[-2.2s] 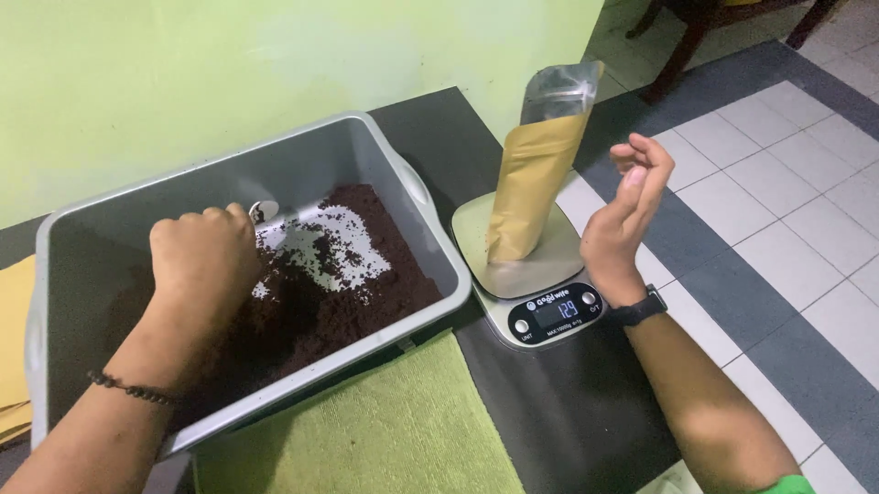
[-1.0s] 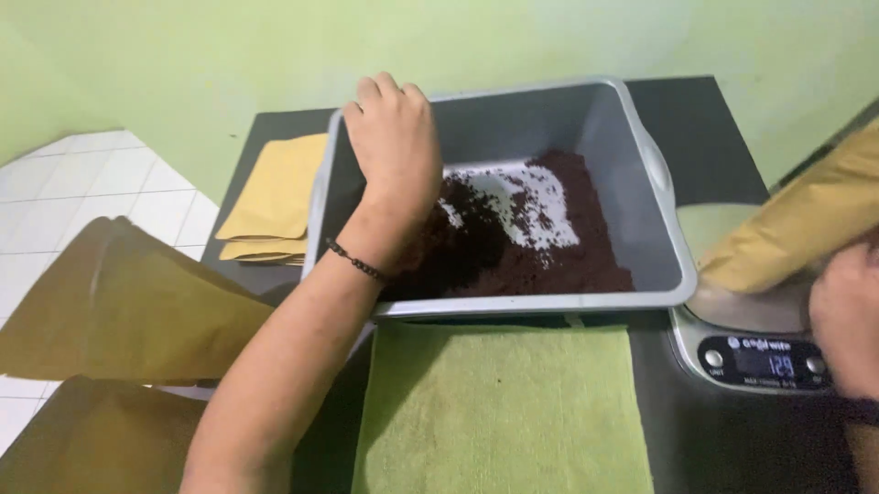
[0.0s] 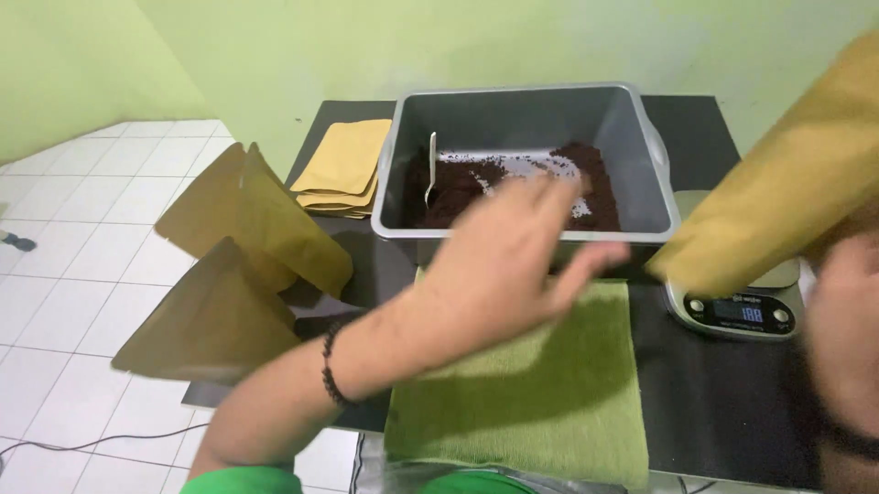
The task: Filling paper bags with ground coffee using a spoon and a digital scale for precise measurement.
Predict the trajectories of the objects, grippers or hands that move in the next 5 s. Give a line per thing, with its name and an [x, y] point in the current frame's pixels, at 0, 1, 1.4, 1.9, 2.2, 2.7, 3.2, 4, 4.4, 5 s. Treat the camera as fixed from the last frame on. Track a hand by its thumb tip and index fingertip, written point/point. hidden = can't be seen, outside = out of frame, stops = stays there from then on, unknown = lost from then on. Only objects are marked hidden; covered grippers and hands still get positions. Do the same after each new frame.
kraft pouch of coffee: hidden [632, 264] [624, 268] [630, 258] [629, 254] [632, 258] [631, 254] [637, 247] [629, 257] [626, 258]
left hand: [612, 238]/[583, 182] [549, 310]/[543, 311] [541, 324]/[538, 318] [542, 324]/[541, 318] [542, 324]/[540, 318] [544, 326]/[540, 321] [543, 324]/[538, 322] [551, 315]/[542, 318] [550, 319]/[531, 327] [544, 319]/[538, 320]

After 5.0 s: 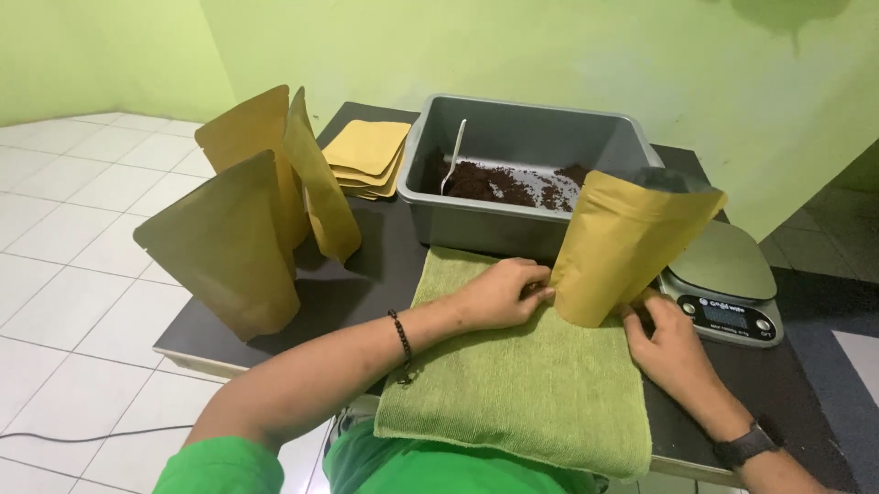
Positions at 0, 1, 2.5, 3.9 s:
kraft pouch of coffee: [628, 243] [627, 247] [618, 257] [561, 345]
left hand: [547, 295]/[540, 298] [551, 294]/[544, 299] [656, 253]/[642, 160] [540, 312]/[502, 305]
right hand: [623, 311]/[626, 316] [635, 315]/[637, 310] [667, 230]/[667, 214] [647, 316]/[610, 312]

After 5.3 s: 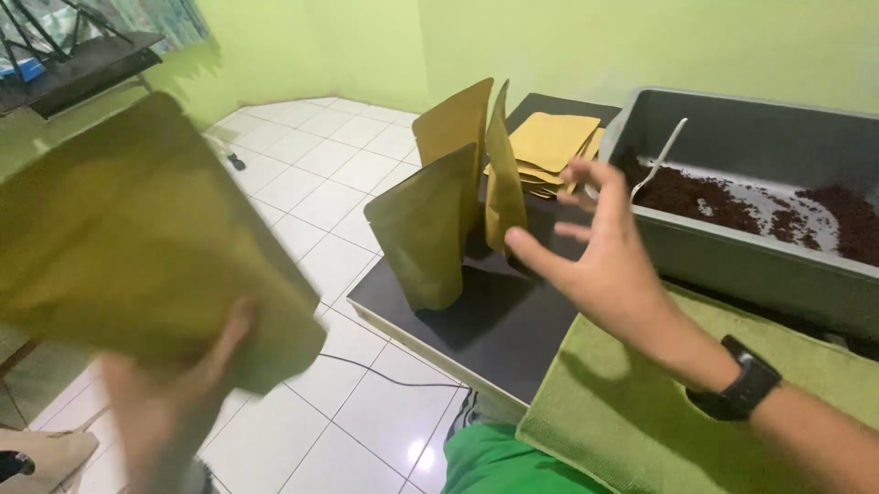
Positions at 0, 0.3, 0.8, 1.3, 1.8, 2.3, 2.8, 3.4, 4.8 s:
kraft pouch of coffee: [151, 247] [304, 229] [379, 176] [421, 142] [425, 143] [419, 148] [417, 154] [414, 160] [408, 152]
kraft pouch of coffee: [423, 229] [423, 229] [422, 227] [456, 200] [463, 188] stops
kraft pouch of coffee: [503, 176] [503, 176] [501, 170] [518, 155] [524, 149] stops
kraft pouch of coffee: [453, 126] [453, 126] [453, 126] [485, 102] stops
stack of flat kraft pouches: [552, 148] [552, 148] [552, 148] [552, 148] [552, 148] [549, 155] [576, 126] [535, 119] hidden
left hand: [256, 309]/[194, 285] [347, 263]/[331, 253] [412, 245]/[389, 212] [448, 213]/[423, 169] [436, 215]/[425, 167] [417, 236]/[413, 175] [433, 241]/[411, 173] stops
right hand: [511, 236]/[564, 162] [451, 302]/[540, 187] [430, 297]/[523, 204] [454, 266]/[535, 187] [541, 268]/[561, 235] [545, 178]/[556, 145] [560, 163]/[561, 157] [575, 189]/[578, 187] unknown

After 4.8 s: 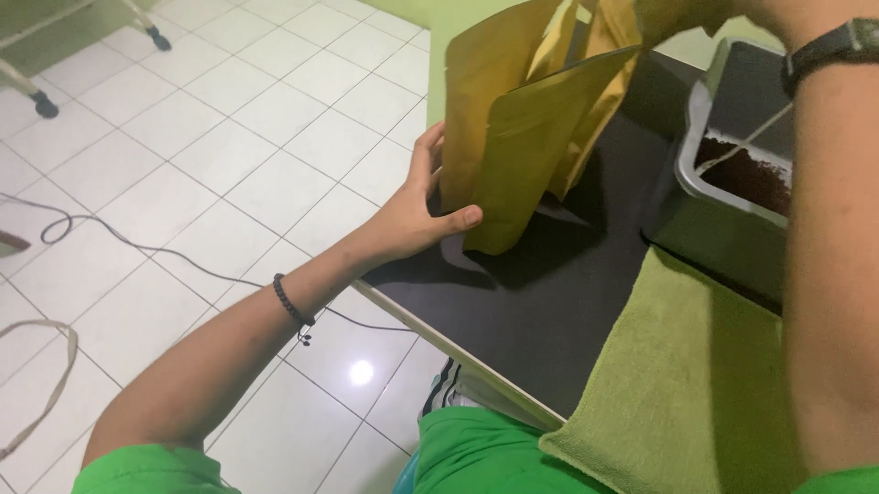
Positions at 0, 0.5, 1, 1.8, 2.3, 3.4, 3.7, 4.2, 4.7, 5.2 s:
kraft pouch of coffee: [474, 89] [483, 71] [504, 44] stops
empty kraft pouch: hidden hidden hidden hidden hidden hidden hidden [829, 372] [837, 381] outside
left hand: [490, 221]/[452, 115] [514, 220]/[455, 108] outside/[604, 287] [864, 417]/[820, 340] [754, 384]/[734, 336] [825, 271]/[758, 283] [840, 295]/[759, 246] [711, 350]/[739, 346] [722, 364]/[760, 340] [762, 285]/[814, 284]

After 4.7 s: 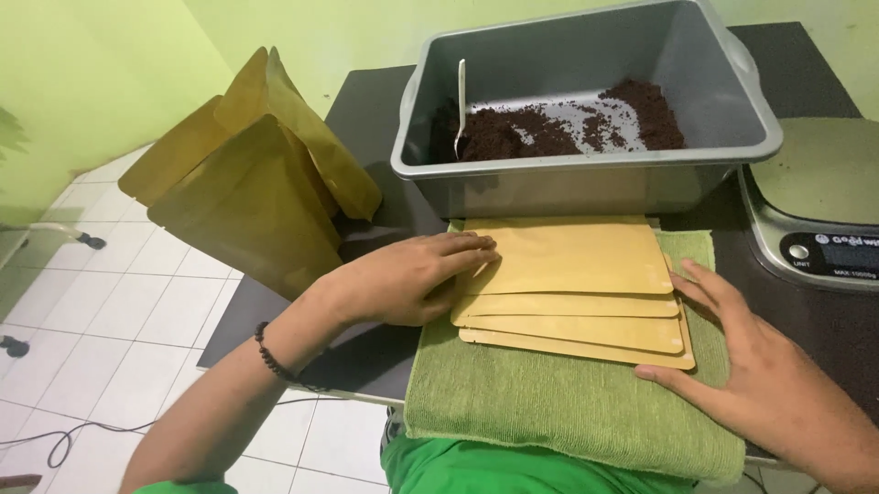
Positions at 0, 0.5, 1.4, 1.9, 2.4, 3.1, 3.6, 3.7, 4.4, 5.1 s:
stack of flat kraft pouches: [574, 294] [572, 273] outside outside [819, 369] stops
empty kraft pouch: [566, 257] [558, 209] [468, 210] [470, 229] [493, 234] [560, 346] [550, 366] [552, 368] [553, 364] [525, 344]
left hand: [468, 290]/[499, 256] [450, 219]/[475, 201] [366, 233]/[380, 217] [370, 247]/[384, 232] [384, 239]/[401, 220] [480, 336]/[523, 287] [470, 392]/[495, 361] [476, 394]/[499, 367] [474, 394]/[504, 362] [468, 352]/[469, 357]
right hand: [645, 376]/[684, 259] [659, 337]/[659, 266] outside outside [821, 412]/outside [583, 435]/[595, 267] [562, 438]/[575, 259] [567, 439]/[576, 258] [562, 423]/[576, 252] [553, 410]/[555, 267]

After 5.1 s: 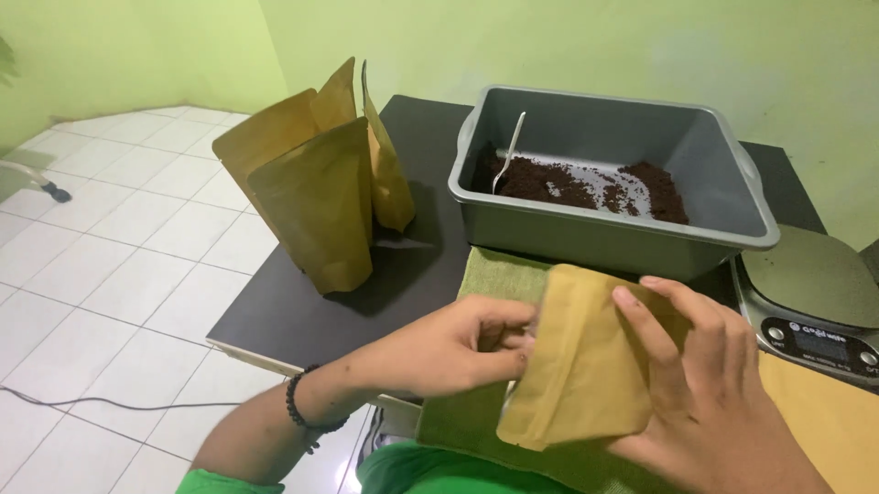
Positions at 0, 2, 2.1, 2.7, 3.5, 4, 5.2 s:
white spoon: [510, 152] [496, 178] [497, 174] hidden hidden hidden hidden
empty kraft pouch: [584, 360] [820, 104] [789, 101] [745, 99] [695, 110] [679, 110] [695, 101]
left hand: [538, 357]/[540, 361] [537, 112]/[526, 88] [521, 115]/[518, 117] [507, 135]/[494, 116] [546, 187]/[536, 172] [546, 161]/[530, 155] [597, 152]/[580, 153]
right hand: [582, 429]/[626, 297] [781, 100]/[792, 94] [759, 101]/[774, 97] [702, 139]/[735, 124] [674, 173]/[738, 132] [675, 182]/[733, 130] [676, 170]/[741, 126]

